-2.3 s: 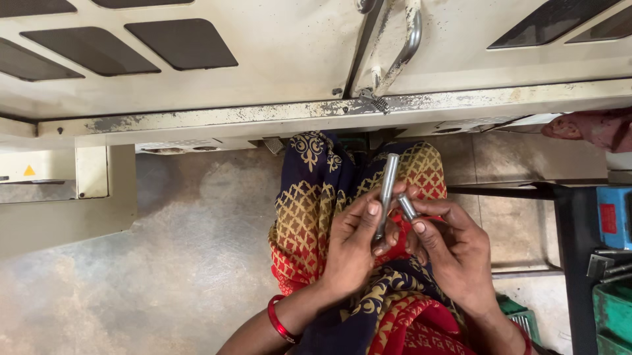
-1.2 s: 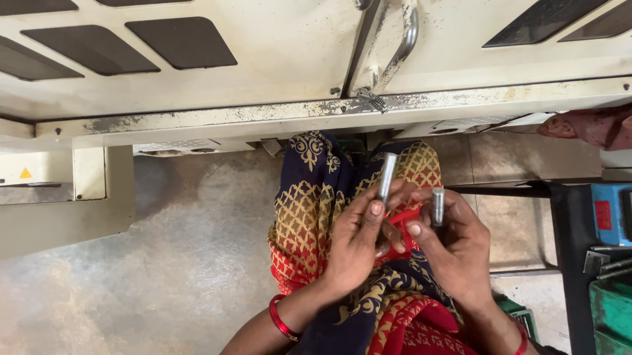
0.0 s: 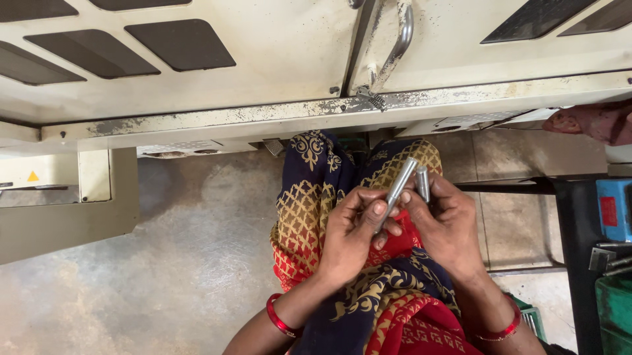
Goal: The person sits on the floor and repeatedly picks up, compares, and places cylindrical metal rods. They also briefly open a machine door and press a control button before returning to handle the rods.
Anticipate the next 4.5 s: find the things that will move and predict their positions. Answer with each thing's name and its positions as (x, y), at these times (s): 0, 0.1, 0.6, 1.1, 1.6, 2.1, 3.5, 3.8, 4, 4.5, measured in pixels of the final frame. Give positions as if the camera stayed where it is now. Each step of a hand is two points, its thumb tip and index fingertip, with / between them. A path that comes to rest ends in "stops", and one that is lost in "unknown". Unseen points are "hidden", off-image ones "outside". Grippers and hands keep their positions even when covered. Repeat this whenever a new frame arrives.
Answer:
shiny steel rod: (395, 195) (391, 200) (387, 201) (393, 199) (384, 202) (368, 190) (349, 194) stops
shiny steel rod: (424, 185) (429, 178) (461, 183) (428, 195) (505, 161) (411, 199) outside outside outside outside
left hand: (380, 206)/(390, 199) (376, 203)/(389, 197) (371, 199)/(388, 200) (377, 205)/(391, 201) (370, 201)/(388, 203) (379, 210)/(391, 201) (359, 194)/(366, 191) stops
right hand: (407, 196)/(404, 191) (413, 187)/(409, 184) (442, 181)/(435, 171) (407, 204)/(406, 195) (503, 151)/(505, 128) (432, 178)/(415, 173) outside outside outside (622, 229)/(630, 233)

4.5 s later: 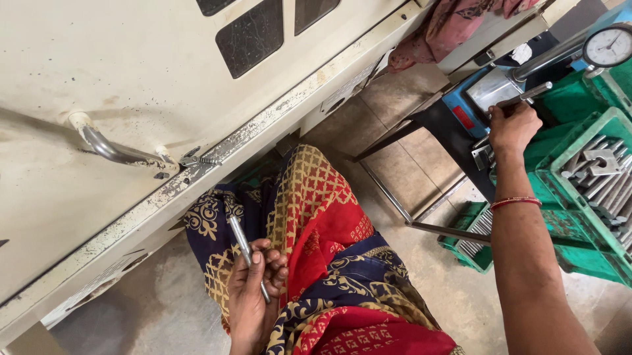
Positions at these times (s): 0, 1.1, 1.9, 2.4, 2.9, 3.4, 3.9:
shiny steel rod: (250, 258) (253, 260) (253, 262) (251, 263) (249, 261) (294, 217) (319, 226)
shiny steel rod: (521, 98) (530, 97) (538, 99) (536, 98) (527, 97) (364, 181) (332, 219)
left hand: (255, 254)/(265, 243) (261, 255)/(270, 246) (259, 257)/(269, 249) (259, 258)/(269, 250) (250, 256)/(266, 247) (292, 214)/(303, 208) (321, 222)/(332, 207)
right hand: (494, 109)/(501, 108) (499, 112)/(507, 107) (508, 111)/(511, 110) (507, 111)/(510, 108) (500, 108)/(516, 106) (361, 201)/(361, 199) (337, 233)/(334, 228)

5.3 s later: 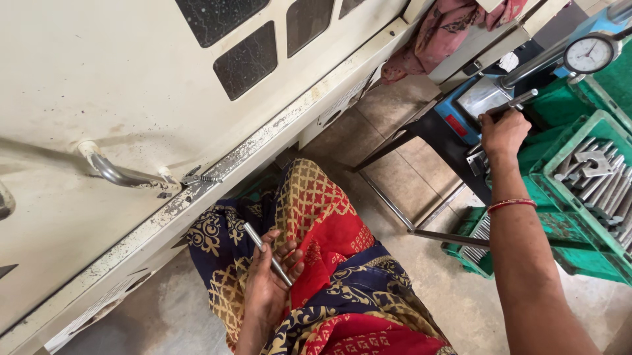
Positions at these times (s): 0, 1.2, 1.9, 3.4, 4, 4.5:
shiny steel rod: (510, 105) (525, 97) (524, 96) (342, 220) (530, 156) (622, 146)
shiny steel rod: (268, 254) (265, 257) (266, 258) (320, 229) (520, 158) (611, 147)
notched metal gauge plate: (594, 163) (594, 163) (594, 163) (594, 163) (594, 163) (462, 197)
left hand: (261, 245)/(277, 234) (263, 246)/(274, 237) (263, 247)/(274, 238) (322, 223)/(333, 212) (295, 233)/(313, 225) (283, 235)/(299, 226)
right hand: (482, 116)/(490, 115) (496, 111)/(505, 111) (494, 109)/(505, 110) (341, 231)/(331, 226) (502, 172)/(509, 168) (578, 150)/(596, 158)

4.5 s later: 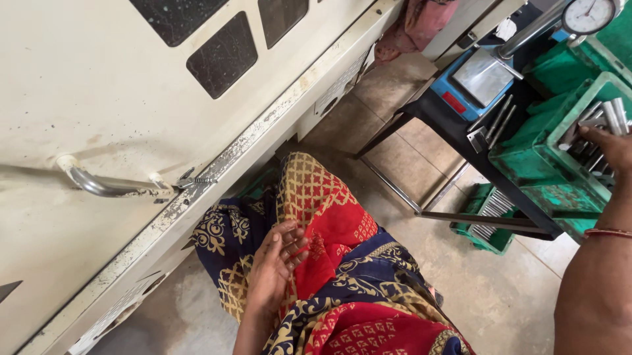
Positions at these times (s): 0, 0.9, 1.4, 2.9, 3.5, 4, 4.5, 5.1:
shiny steel rod: (621, 118) (323, 205) (302, 228) (302, 254) (295, 243) (296, 241) (312, 247) (304, 250)
shiny steel rod: (610, 120) (320, 212) (294, 236) (297, 264) (295, 253) (287, 261) (307, 257) (297, 262)
notched metal gauge plate: (458, 185) (307, 231) (291, 244) (299, 248) (300, 255) (305, 251) (301, 243) (303, 245)
left hand: (276, 232)/(293, 223) (285, 233)/(293, 223) (261, 243)/(278, 235) (270, 243)/(286, 240) (267, 245)/(287, 245) (273, 240)/(294, 239) (268, 241)/(287, 249) (273, 241)/(287, 246)
right hand: (576, 126)/(595, 132) (318, 233)/(321, 225) (307, 244)/(301, 238) (299, 278)/(296, 265) (302, 273)/(305, 254) (301, 262)/(300, 260) (305, 273)/(314, 252) (300, 280)/(303, 265)

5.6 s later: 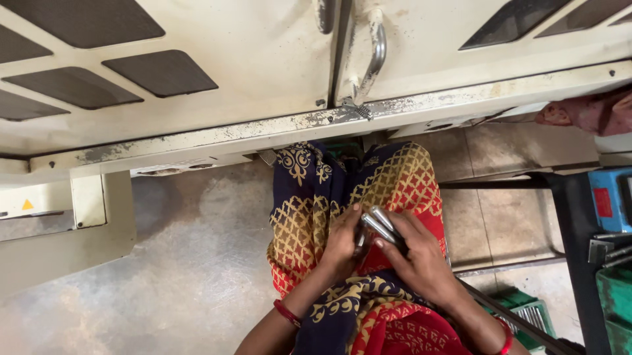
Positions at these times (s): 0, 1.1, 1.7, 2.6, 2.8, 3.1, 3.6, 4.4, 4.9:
shiny steel rod: (386, 224) (392, 215) (375, 226) (377, 227) (375, 230) (379, 229) (374, 231) (389, 229) (562, 220)
shiny steel rod: (379, 230) (382, 216) (364, 235) (361, 224) (355, 233) (356, 236) (368, 235) (377, 241) (555, 214)
notched metal gauge plate: (360, 236) (358, 231) (361, 240) (348, 232) (354, 240) (359, 242) (351, 235) (363, 231) (344, 236)
left hand: (354, 204)/(368, 218) (349, 205)/(361, 220) (356, 208)/(367, 220) (340, 203)/(355, 211) (350, 203)/(364, 221) (355, 207)/(368, 226) (345, 205)/(358, 218) (356, 209)/(366, 223) (343, 212)/(351, 223)
right hand: (383, 244)/(386, 215) (382, 234)/(384, 209) (375, 242)/(385, 229) (374, 244)/(368, 232) (371, 247)/(367, 242) (369, 246)/(365, 240) (376, 254)/(369, 220) (359, 251)/(379, 220) (549, 214)/(554, 207)

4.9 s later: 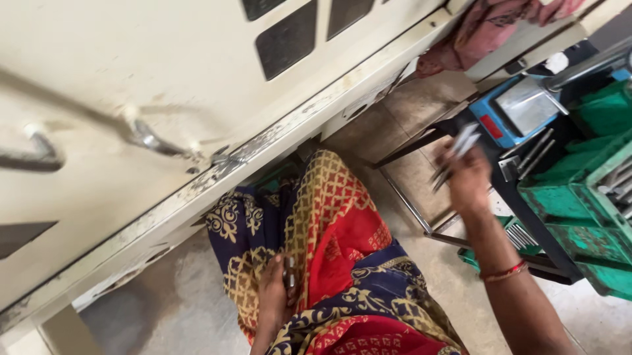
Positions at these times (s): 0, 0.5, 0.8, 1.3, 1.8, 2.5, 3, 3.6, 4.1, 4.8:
shiny steel rod: (460, 155) (518, 160) hidden hidden hidden hidden hidden hidden hidden hidden
shiny steel rod: (452, 153) (507, 159) hidden hidden hidden hidden hidden hidden hidden hidden
notched metal gauge plate: (290, 277) (290, 279) (287, 289) (296, 291) (300, 290) (293, 289) (272, 283) (275, 282) stops
left hand: (278, 257)/(291, 261) (281, 257)/(293, 264) (280, 267)/(286, 269) (287, 268)/(295, 269) (296, 268)/(303, 271) (284, 266)/(294, 270) (265, 269)/(277, 268) (268, 267)/(280, 270) stops
right hand: (448, 155)/(448, 147) (500, 155)/(504, 149) outside outside outside (531, 157)/(531, 154) (494, 155)/(530, 154) (499, 161)/(509, 174) (503, 163)/(535, 161) (531, 149)/(531, 149)

